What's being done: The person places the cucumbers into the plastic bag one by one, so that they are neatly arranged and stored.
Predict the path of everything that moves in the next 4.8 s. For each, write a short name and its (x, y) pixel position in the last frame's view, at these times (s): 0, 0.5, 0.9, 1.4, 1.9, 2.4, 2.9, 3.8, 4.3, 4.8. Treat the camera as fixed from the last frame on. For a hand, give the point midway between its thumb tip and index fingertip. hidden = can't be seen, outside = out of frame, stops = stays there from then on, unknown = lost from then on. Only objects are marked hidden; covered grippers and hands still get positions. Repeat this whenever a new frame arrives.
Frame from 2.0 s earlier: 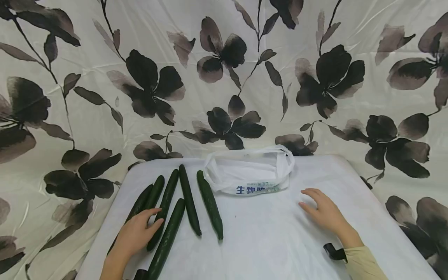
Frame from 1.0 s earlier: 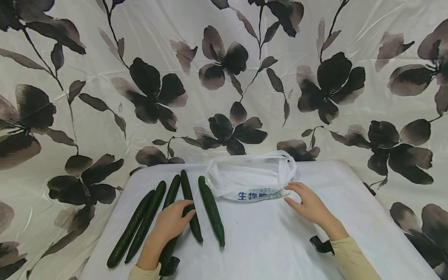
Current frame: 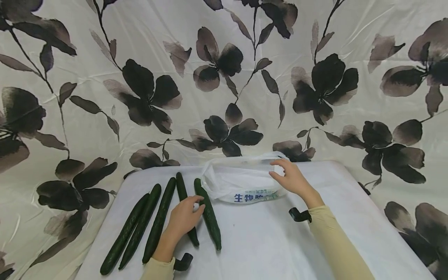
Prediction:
right hand: (262, 168) (267, 160) (269, 160) (266, 167) (267, 167) (269, 171) (268, 173) (271, 171) (269, 175) (266, 177)

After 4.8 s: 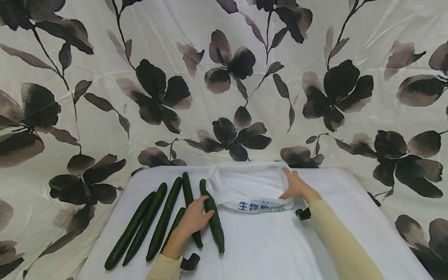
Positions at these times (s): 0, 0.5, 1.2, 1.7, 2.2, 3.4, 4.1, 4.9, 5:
thick green cucumber: (213, 215) (213, 215) (208, 216) (193, 216) (187, 203) (230, 172) (246, 173) (250, 178) (250, 178)
left hand: (204, 202) (211, 200) (204, 197) (188, 196) (193, 191) (239, 170) (253, 174) (257, 179) (258, 180)

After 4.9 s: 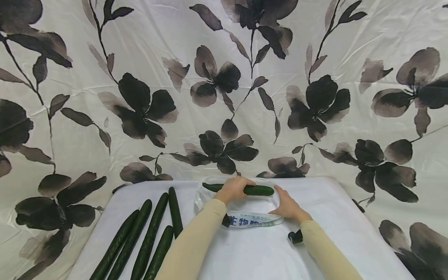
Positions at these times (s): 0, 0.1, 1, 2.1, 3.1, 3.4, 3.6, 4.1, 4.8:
left hand: (246, 190) (247, 191) (244, 190) (243, 191) (217, 189) (216, 188) (215, 189) (216, 185) (214, 195)

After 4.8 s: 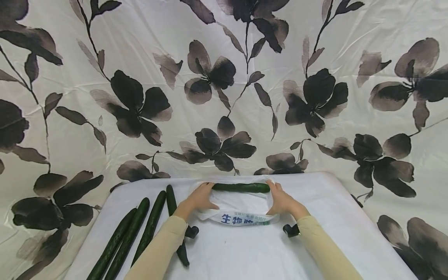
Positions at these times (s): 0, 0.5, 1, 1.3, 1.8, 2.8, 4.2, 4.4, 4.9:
long green cucumber: (148, 233) (148, 233) (148, 233) (148, 233) (148, 233) (147, 236) (148, 234) (149, 229) (156, 209)
left hand: (212, 193) (206, 194) (178, 209) (160, 219) (138, 225) (151, 201) (153, 208) (155, 203) (164, 190)

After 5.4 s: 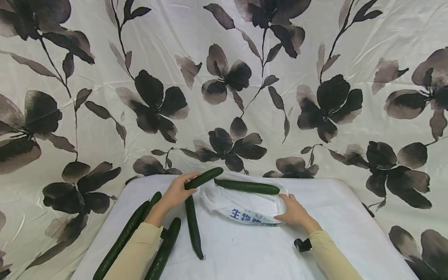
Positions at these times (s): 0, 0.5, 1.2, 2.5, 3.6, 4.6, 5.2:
long green cucumber: (181, 191) (196, 182) (210, 176) (242, 184) (247, 191) (246, 196) (246, 195)
left hand: (193, 181) (206, 178) (219, 175) (250, 187) (253, 193) (250, 196) (238, 194)

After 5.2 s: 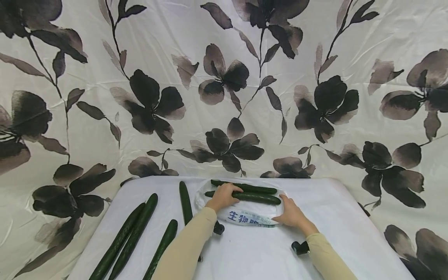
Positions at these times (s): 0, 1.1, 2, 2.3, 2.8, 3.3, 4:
left hand: (235, 195) (232, 193) (216, 197) (201, 200) (185, 208) (181, 197) (179, 194)

